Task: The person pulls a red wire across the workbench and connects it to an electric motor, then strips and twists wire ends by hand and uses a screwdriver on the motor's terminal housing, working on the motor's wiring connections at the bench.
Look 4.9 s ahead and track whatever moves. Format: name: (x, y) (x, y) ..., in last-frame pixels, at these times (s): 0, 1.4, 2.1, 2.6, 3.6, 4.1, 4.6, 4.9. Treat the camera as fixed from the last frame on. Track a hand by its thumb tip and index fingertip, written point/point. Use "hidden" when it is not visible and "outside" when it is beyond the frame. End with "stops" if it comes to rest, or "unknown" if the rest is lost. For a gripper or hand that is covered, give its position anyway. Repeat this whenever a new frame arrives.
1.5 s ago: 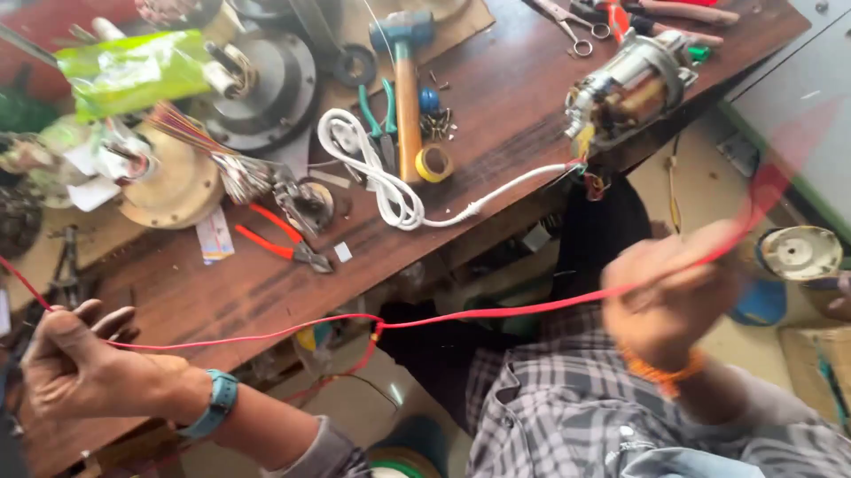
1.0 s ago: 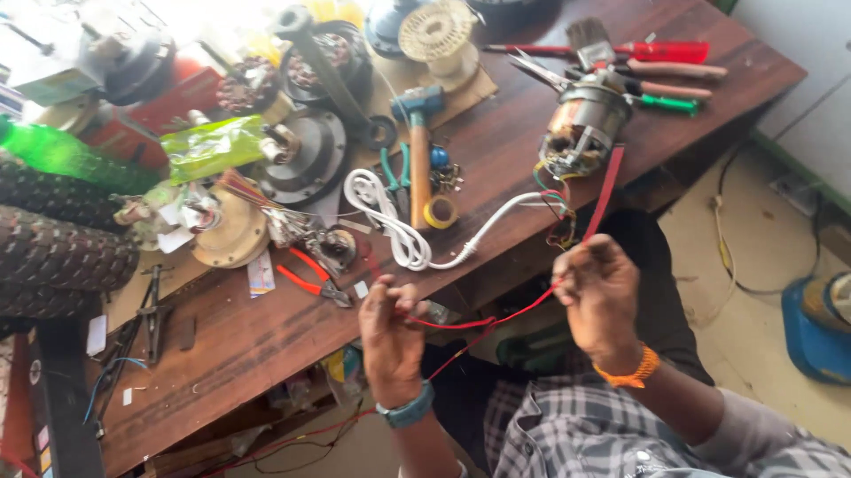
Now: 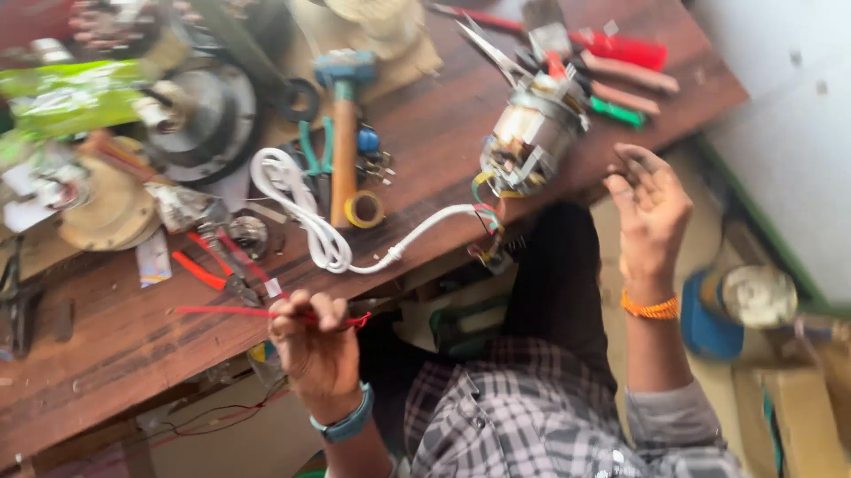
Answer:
red wire lead with orange plug: (308, 316) (312, 367) (374, 327) (307, 310) hidden hidden (261, 407) (186, 426)
electric motor with copper windings: (535, 133) (429, 99) (419, 89) stops
left hand: (280, 328)/(288, 310) (261, 401)/(266, 383) (320, 373)/(331, 354) (261, 414)/(265, 407) unknown
right hand: (615, 182)/(629, 155) (472, 109)/(484, 89) (439, 323)/(422, 323) (304, 369)/(298, 371) unknown

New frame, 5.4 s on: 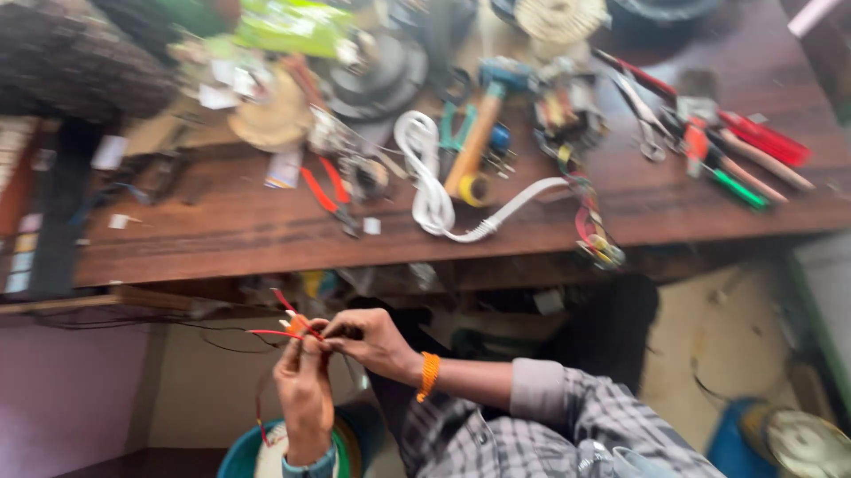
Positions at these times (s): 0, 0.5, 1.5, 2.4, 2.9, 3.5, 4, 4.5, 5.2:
red wire lead with orange plug: (303, 337) (185, 359) (331, 378) stops
left hand: (310, 342)/(318, 328) (139, 351)/(137, 349) (529, 242)/(540, 228) (538, 225)/(542, 218) (549, 217)/(551, 208) (534, 210)/(538, 202) (521, 209)/(525, 204) (520, 211)/(524, 205) (659, 342)/(605, 368)
right hand: (325, 345)/(327, 336) (408, 339)/(402, 336) (729, 295)/(722, 293) (595, 299)/(586, 303) (606, 321)/(596, 320) (584, 305)/(574, 306) (581, 299)/(569, 300) (575, 297)/(562, 298) (810, 286)/(808, 266)

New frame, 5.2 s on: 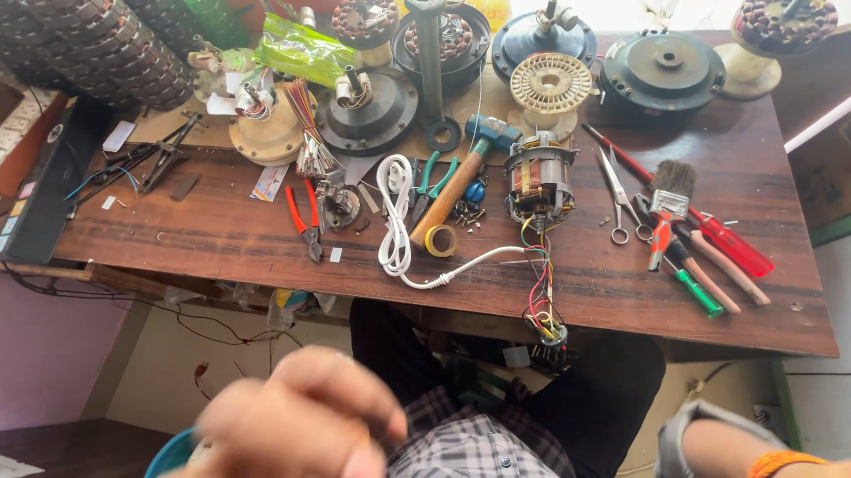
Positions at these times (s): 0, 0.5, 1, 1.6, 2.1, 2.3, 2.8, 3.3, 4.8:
left hand: outside (264, 464)/(174, 472) (236, 465)/(149, 473) (440, 284)/(423, 260) (480, 269)/(477, 258) (480, 267)/(476, 257) (472, 260)/(465, 246) (486, 283)/(490, 278) (517, 238)/(524, 215)
right hand: (715, 419)/(715, 398) (750, 419)/(740, 396) (694, 385)/(677, 369) (707, 303)/(686, 298) (606, 271)/(598, 276) (598, 273)/(594, 275) (608, 265)/(604, 270) (622, 267)/(618, 272) (619, 279)/(616, 284)

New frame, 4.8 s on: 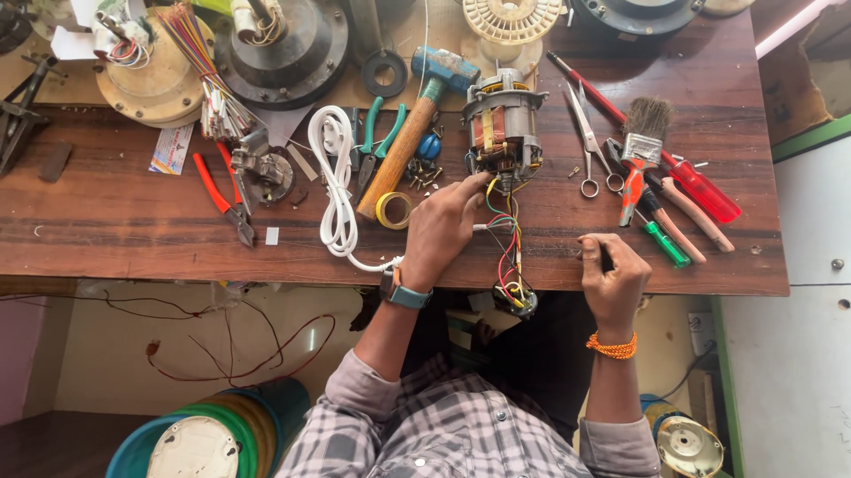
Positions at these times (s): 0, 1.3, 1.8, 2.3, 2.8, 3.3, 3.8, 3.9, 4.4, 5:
left hand: (480, 198)/(485, 171) (454, 245)/(459, 236) (475, 340)/(477, 330) (441, 305)/(441, 294) (498, 334)/(504, 321) (380, 251)/(383, 240) (379, 259)/(380, 254) (403, 267)/(406, 264) (420, 238)/(416, 232) (426, 234)/(405, 221)
right hand: (587, 234)/(584, 238) (594, 230)/(592, 235) (602, 225)/(599, 230) (599, 227)/(596, 233) (591, 230)/(588, 234) (593, 228)/(589, 237) (581, 230)/(580, 228) (578, 231)/(576, 226) (569, 238)/(568, 232) (564, 236)/(562, 231)

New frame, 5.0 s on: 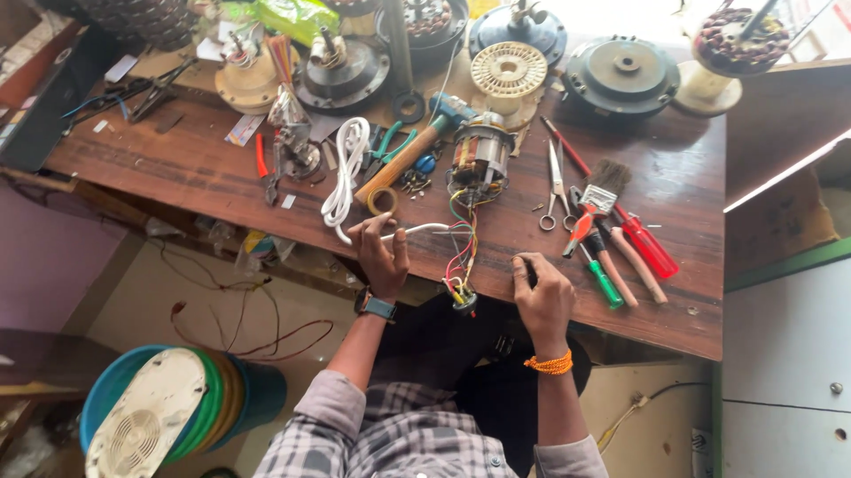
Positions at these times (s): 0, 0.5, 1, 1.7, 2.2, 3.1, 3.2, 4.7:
left hand: (402, 226)/(388, 210) (406, 235)/(394, 218) (420, 257)/(408, 236) (422, 274)/(414, 252) (420, 280)/(416, 258) (418, 275)/(414, 257) (423, 267)/(416, 257) (519, 169)/(489, 114)
right hand: (518, 259)/(520, 256) (517, 258)/(521, 254) (524, 257)/(528, 254) (543, 255)/(550, 252) (550, 257)/(555, 254) (548, 261)/(553, 258) (546, 262)/(551, 258) (534, 257)/(534, 254)

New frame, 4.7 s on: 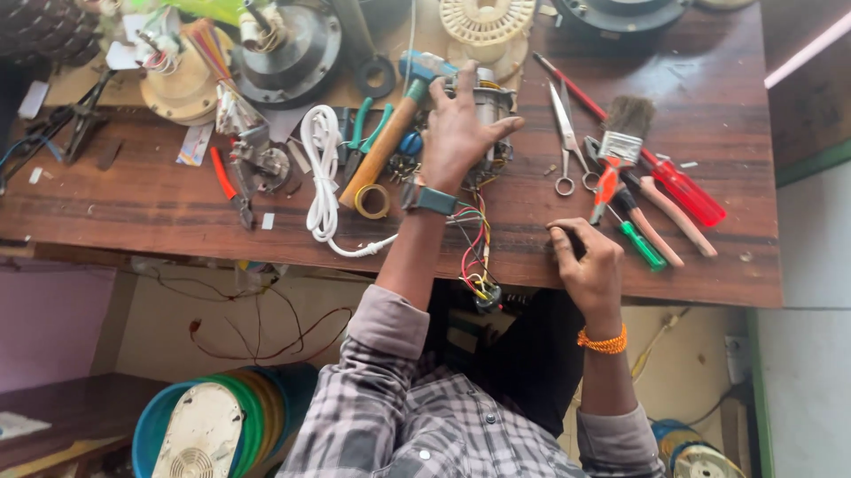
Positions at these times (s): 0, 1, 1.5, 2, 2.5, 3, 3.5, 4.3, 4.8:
electric motor with copper windings: (479, 130) (488, 206) (494, 205) (494, 209) (502, 210) (498, 208) stops
left hand: (519, 125)/(471, 65) (471, 242)/(526, 181) (477, 245)/(523, 181) (484, 245)/(520, 178) (489, 242)/(522, 174) (490, 250)/(515, 168) (485, 247)/(510, 166) (474, 251)/(506, 168) (476, 250)/(510, 174)
right hand: (555, 228)/(553, 223) (560, 236)/(571, 209) (565, 212)/(570, 213) (559, 221)/(565, 204) (559, 228)/(576, 212) (556, 225)/(571, 210) (560, 225)/(569, 210) (563, 227)/(561, 213) (562, 227)/(567, 210)

